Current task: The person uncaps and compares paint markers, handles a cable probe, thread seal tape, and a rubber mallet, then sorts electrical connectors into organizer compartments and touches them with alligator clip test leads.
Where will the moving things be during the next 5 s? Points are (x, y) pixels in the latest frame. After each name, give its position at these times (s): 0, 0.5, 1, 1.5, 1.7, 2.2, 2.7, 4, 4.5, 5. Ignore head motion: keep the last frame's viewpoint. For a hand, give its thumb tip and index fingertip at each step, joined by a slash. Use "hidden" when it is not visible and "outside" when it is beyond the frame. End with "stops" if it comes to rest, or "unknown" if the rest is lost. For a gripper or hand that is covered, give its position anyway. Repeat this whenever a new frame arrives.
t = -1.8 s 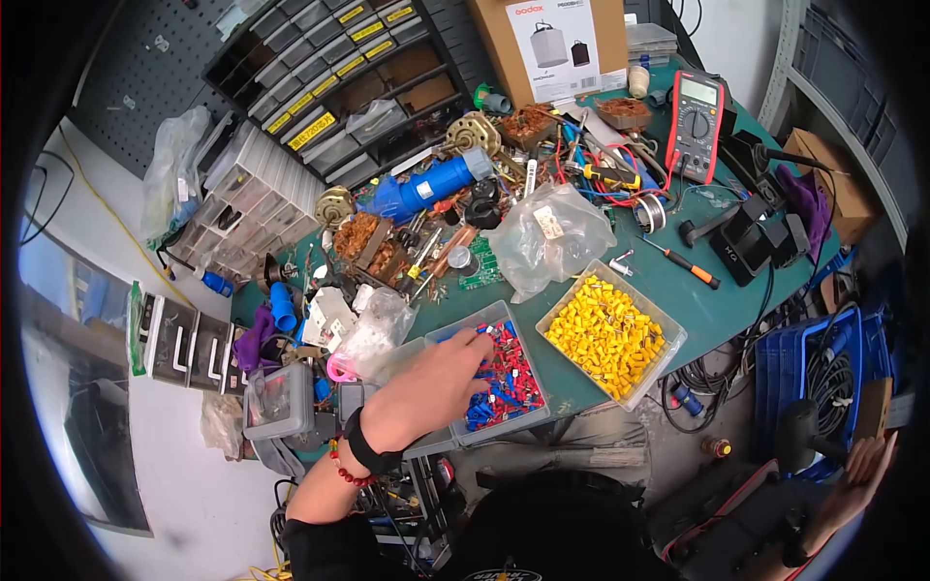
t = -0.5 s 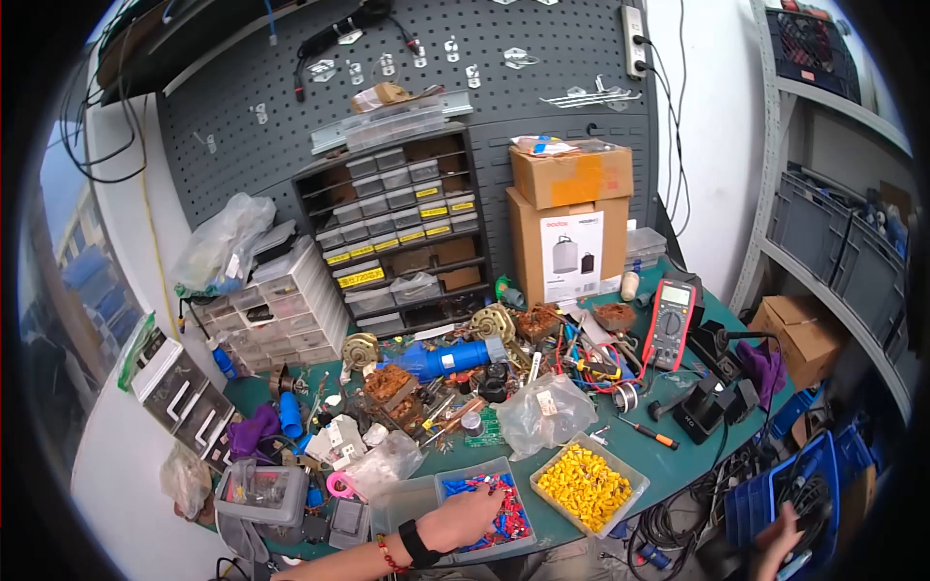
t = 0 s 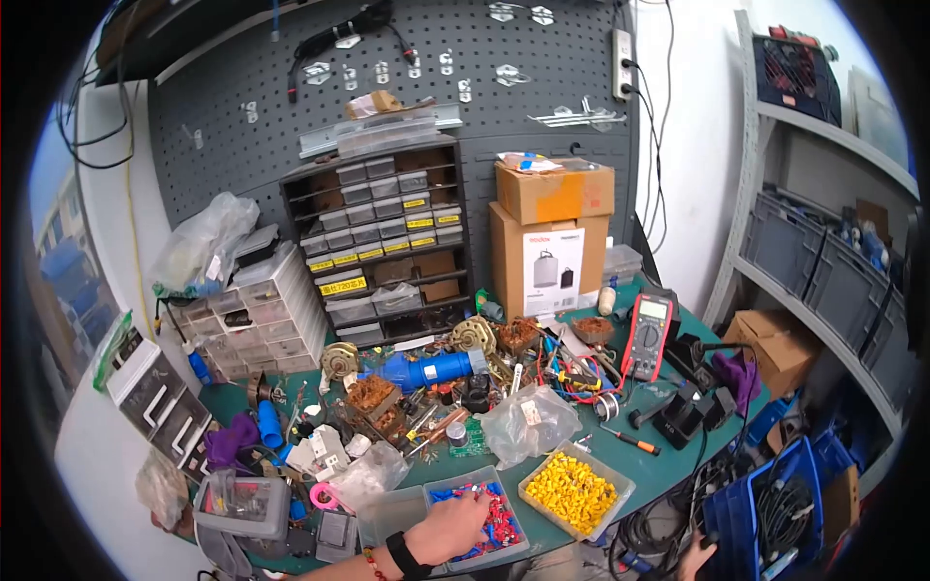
black rubber mallet: (703, 545) (770, 522) (743, 541) (681, 568) (681, 572) (723, 533) (772, 537) hidden hidden hidden
right hand: (707, 528)/(713, 529) (806, 497)/(790, 517) (789, 500)/(782, 519) (711, 531)/(713, 539) (717, 534)/(719, 538) (749, 507)/(743, 526) (813, 500)/(802, 517) unknown

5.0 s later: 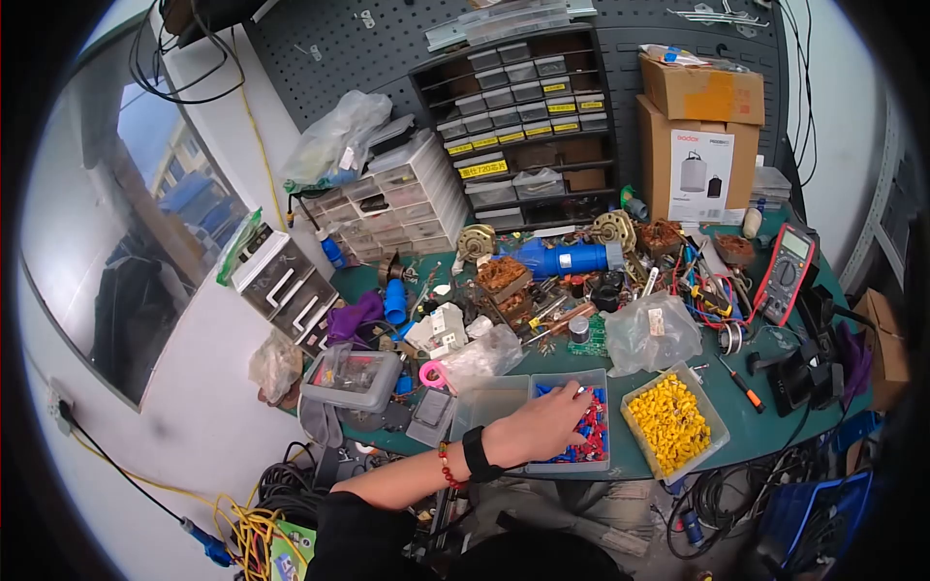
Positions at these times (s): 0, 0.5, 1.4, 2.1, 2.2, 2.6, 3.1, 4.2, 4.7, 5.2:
black rubber mallet: hidden (722, 575) (774, 568) (738, 566) (772, 563) (720, 570) (734, 549) (740, 556) (716, 574) (742, 568)
left hand: (581, 440)/(582, 407) (571, 437)/(579, 401) (565, 423)/(577, 406) (570, 429)/(579, 406) (571, 428)/(579, 403) (579, 437)/(581, 403) (574, 446)/(578, 404) (579, 450)/(585, 402) (568, 439)/(586, 399) (571, 431)/(581, 407)

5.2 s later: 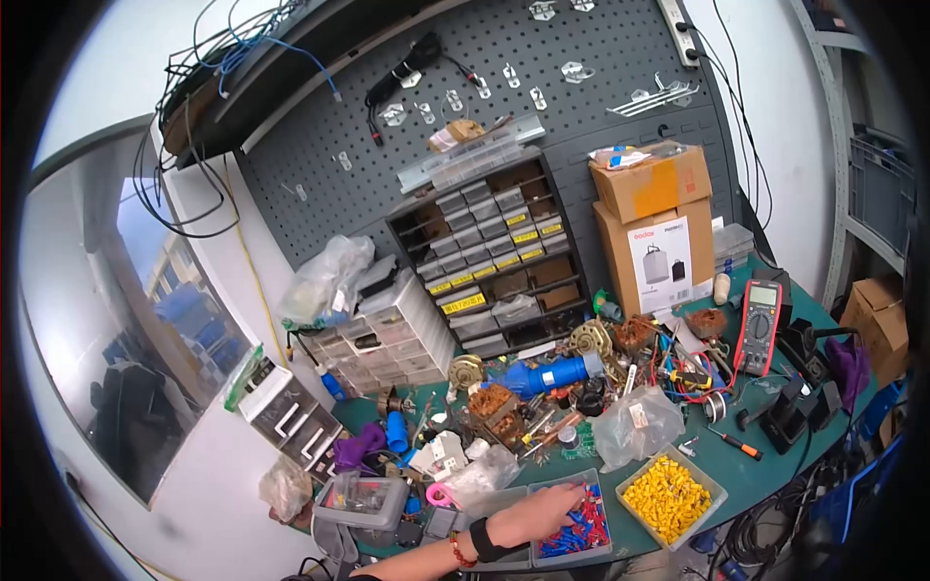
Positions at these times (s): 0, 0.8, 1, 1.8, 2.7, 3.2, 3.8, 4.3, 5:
black rubber mallet: outside hidden (789, 556) hidden outside hidden hidden (805, 561) outside
left hand: (572, 524)/(577, 503) (569, 540)/(585, 500) (571, 537)/(583, 507) (586, 536)/(581, 500) (579, 531)/(590, 515) (579, 527)/(589, 511) (581, 543)/(593, 510) (585, 537)/(600, 510) (583, 525)/(594, 510)

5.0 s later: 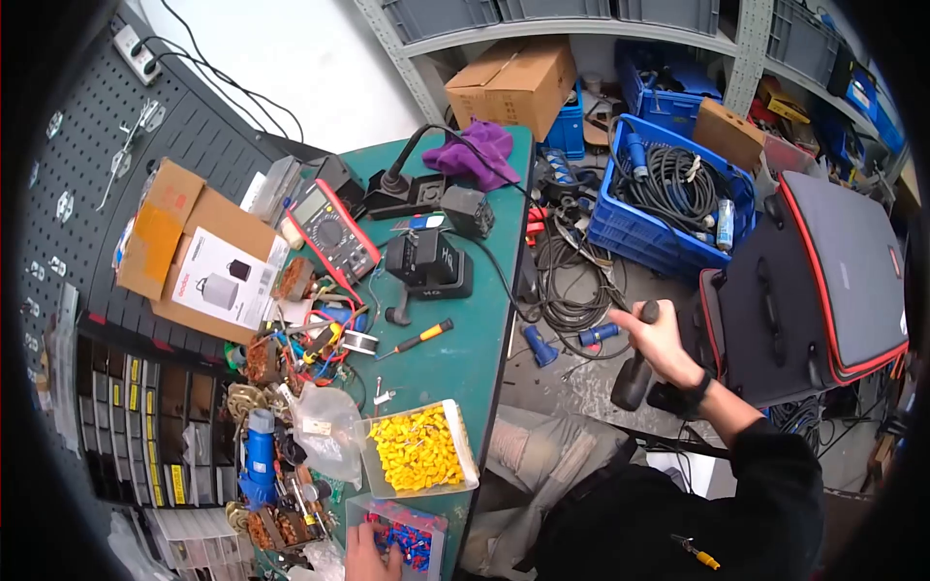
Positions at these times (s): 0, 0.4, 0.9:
black rubber mallet: (636, 369) (605, 368) (647, 337)
left hand: (397, 548)/(385, 531) (419, 545)/(390, 522) (408, 550)/(385, 525)
right hand: (614, 315)/(637, 338) (584, 345)/(607, 356) (705, 302)/(707, 288)

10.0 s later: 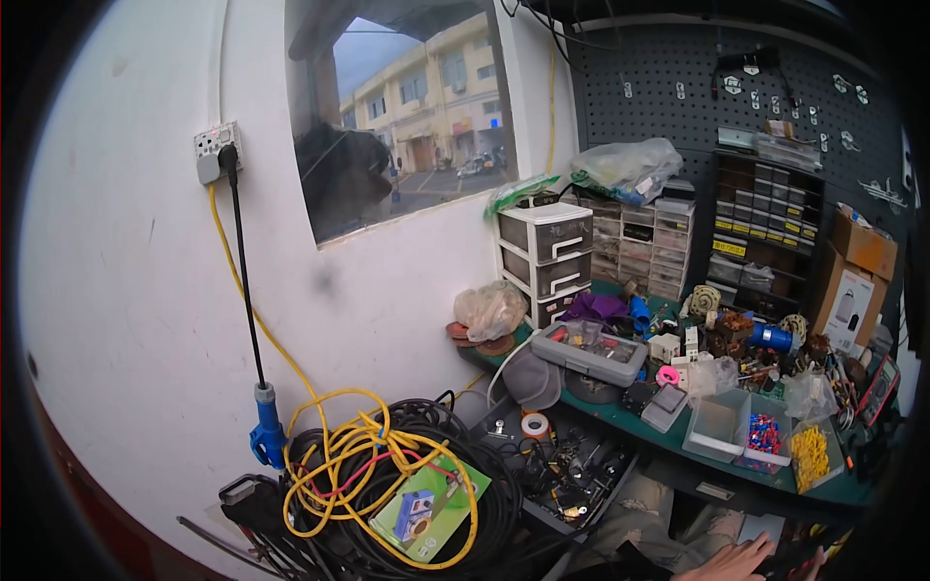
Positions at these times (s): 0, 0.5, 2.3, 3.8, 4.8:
left hand: outside/(766, 544) outside/(765, 550) (722, 540)/(715, 524) outside/(721, 570) outside
right hand: (822, 546)/(822, 546) (801, 550)/(800, 552) (778, 463)/(771, 471) unknown

